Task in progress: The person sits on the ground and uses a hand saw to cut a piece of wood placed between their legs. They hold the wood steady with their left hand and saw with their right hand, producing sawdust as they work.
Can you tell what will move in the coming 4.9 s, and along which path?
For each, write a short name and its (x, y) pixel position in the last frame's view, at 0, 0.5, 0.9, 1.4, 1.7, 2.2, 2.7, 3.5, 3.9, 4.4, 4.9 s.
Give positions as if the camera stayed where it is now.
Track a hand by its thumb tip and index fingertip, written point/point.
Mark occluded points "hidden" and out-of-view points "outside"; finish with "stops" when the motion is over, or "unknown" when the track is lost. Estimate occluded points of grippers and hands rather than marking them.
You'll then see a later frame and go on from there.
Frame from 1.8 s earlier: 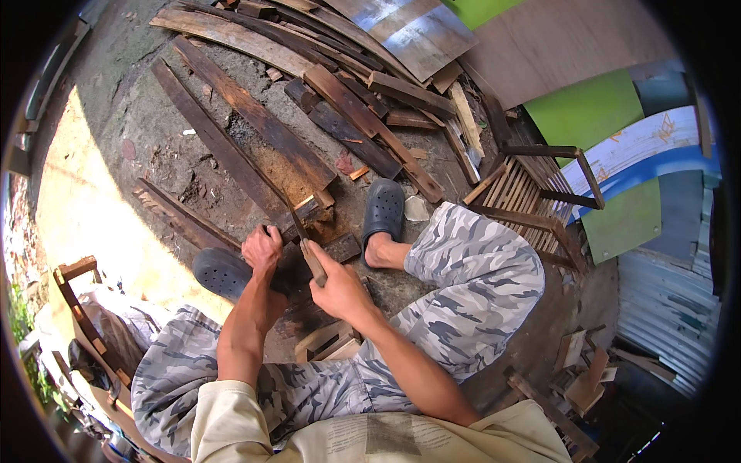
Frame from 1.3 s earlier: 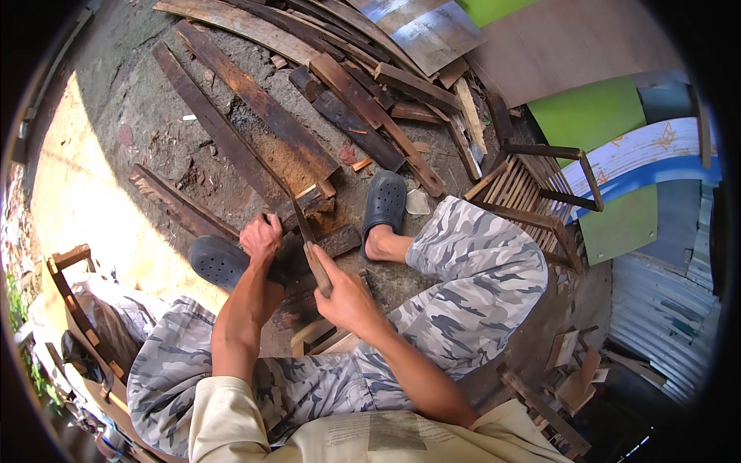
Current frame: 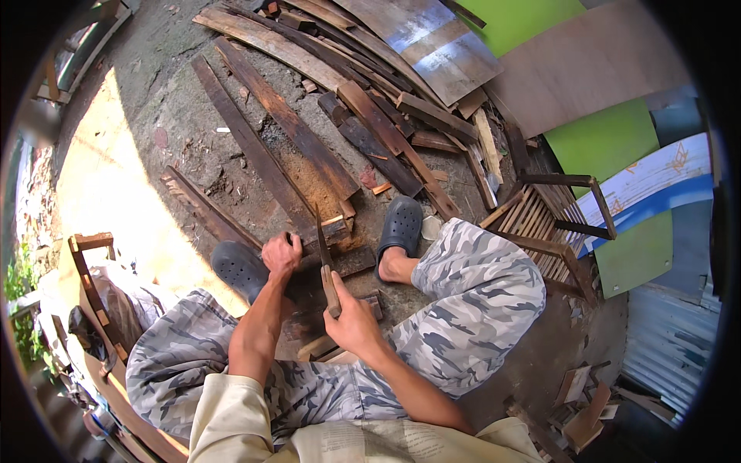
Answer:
hand saw with wooden handle: (323, 250) (313, 232) (311, 225) (310, 223) (321, 249) (316, 235) (326, 261) (323, 252) (318, 238) (315, 243) (319, 248)
short dark wooden beam: (303, 240) (298, 225) (304, 224) (304, 226) (302, 226) (307, 225) (305, 226) (304, 235) (295, 222) stops
left hand: (294, 233)/(286, 239) (291, 217)/(286, 228) (294, 218)/(291, 225) (295, 223)/(290, 227) (293, 219)/(287, 228) (304, 244)/(291, 228) (301, 246)/(288, 230) (299, 252)/(287, 230) (295, 242)/(280, 225) stops
right hand: (326, 314)/(339, 270) (325, 277)/(324, 245) (335, 270)/(329, 237) (333, 274)/(328, 240) (349, 303)/(341, 261) (341, 280)/(333, 242) (352, 313)/(345, 271) (346, 302)/(339, 267) (336, 295)/(336, 256) (344, 294)/(336, 255) (353, 302)/(344, 262)

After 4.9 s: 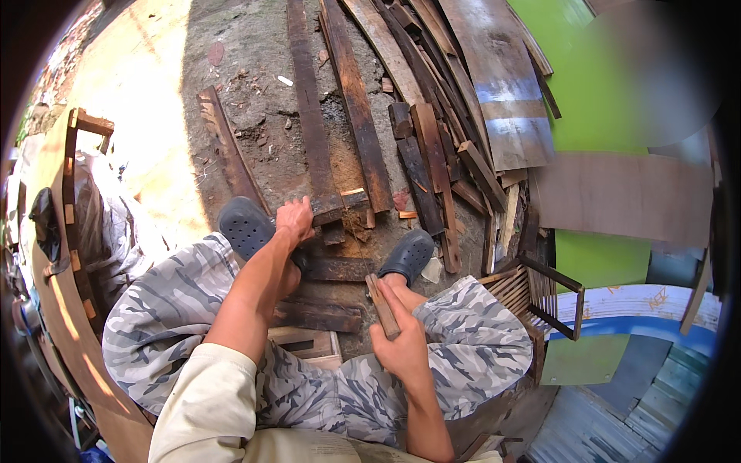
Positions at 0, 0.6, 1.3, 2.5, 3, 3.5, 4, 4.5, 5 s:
hand saw with wooden handle: (362, 259) (350, 215) (360, 234) (366, 260) (355, 220) (353, 224) (415, 347) (452, 310) (432, 295)
left hand: (309, 233)/(302, 207) (305, 233)/(298, 208) (302, 230)/(296, 205) (299, 228)/(294, 202) (297, 225)/(293, 203) (299, 226)/(293, 203) (308, 222)/(304, 180) (358, 226)/(353, 192) (333, 209)/(319, 180)
right hand: (376, 323)/(380, 282) (353, 268)/(361, 235) (356, 292)/(369, 252) (361, 326)/(375, 284) (346, 274)/(363, 238) (351, 274)/(365, 241) (413, 401)/(428, 367) (444, 377)/(463, 346) (432, 359)/(449, 330)

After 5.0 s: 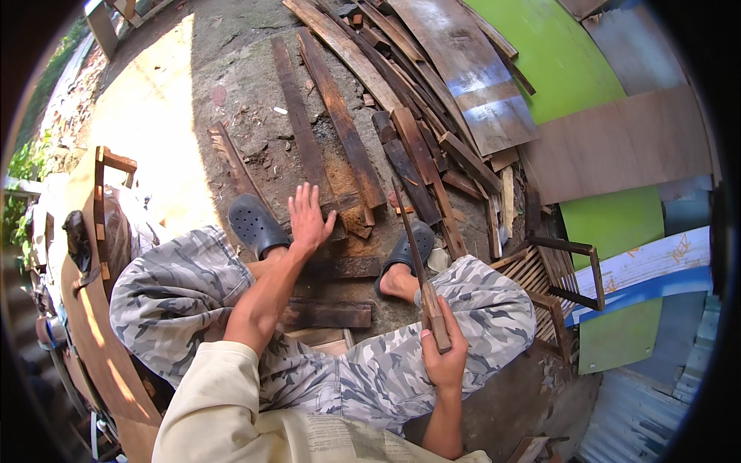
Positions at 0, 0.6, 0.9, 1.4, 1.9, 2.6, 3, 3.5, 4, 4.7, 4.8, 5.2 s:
hand saw with wooden handle: (418, 264) (411, 259) (402, 258) (403, 257) (404, 258) (391, 262) (378, 264) (360, 262) (357, 267) (350, 230) (349, 228) (351, 234)
short dark wooden beam: (313, 218) (319, 228) (324, 233) (324, 245) (311, 227) (308, 211) (311, 214) (316, 223) (315, 225) (320, 220) stops
left hand: (331, 211)/(314, 186) (322, 236)/(312, 215) (324, 247)/(314, 226) (336, 254)/(334, 218) (325, 250)/(322, 213) (302, 219)/(301, 198) (314, 221)/(303, 205) (320, 236)/(308, 207) (322, 236)/(307, 208) (321, 235)/(311, 215) stops
right hand: (427, 331)/(441, 299) (422, 322)/(435, 288) (415, 323)/(426, 290) (415, 319)/(426, 287) (409, 318)/(424, 284) (399, 320)/(411, 287) (395, 324)/(405, 291) (378, 321)/(386, 290) (371, 324)/(381, 293) (360, 278)/(370, 245) (359, 280)/(367, 251) (365, 284)/(372, 256)

